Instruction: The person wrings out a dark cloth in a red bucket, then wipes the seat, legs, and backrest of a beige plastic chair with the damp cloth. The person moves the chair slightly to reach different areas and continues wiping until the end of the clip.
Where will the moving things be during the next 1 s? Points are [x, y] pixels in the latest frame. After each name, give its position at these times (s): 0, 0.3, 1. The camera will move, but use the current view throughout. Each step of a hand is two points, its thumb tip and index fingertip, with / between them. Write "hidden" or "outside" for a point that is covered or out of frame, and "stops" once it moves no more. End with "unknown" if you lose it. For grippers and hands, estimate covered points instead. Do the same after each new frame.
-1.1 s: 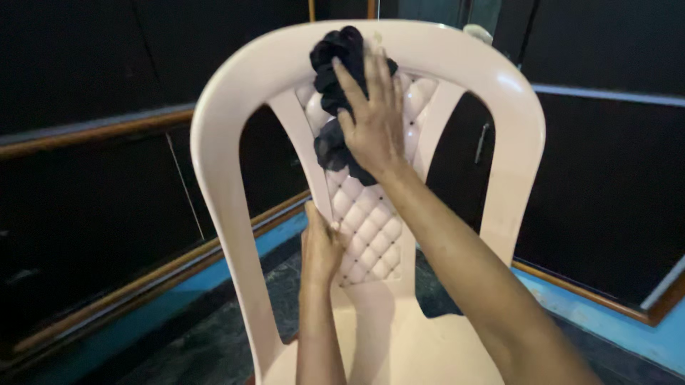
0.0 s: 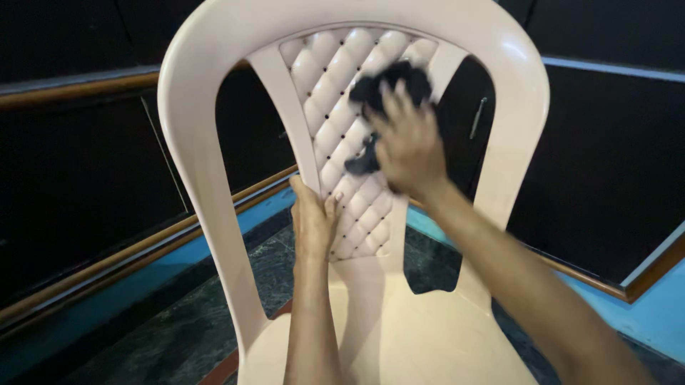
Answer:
dark cloth: [387, 112] [366, 242] [378, 94]
right hand: [381, 141]/[368, 106] [373, 267]/[360, 252] [376, 115]/[371, 77]

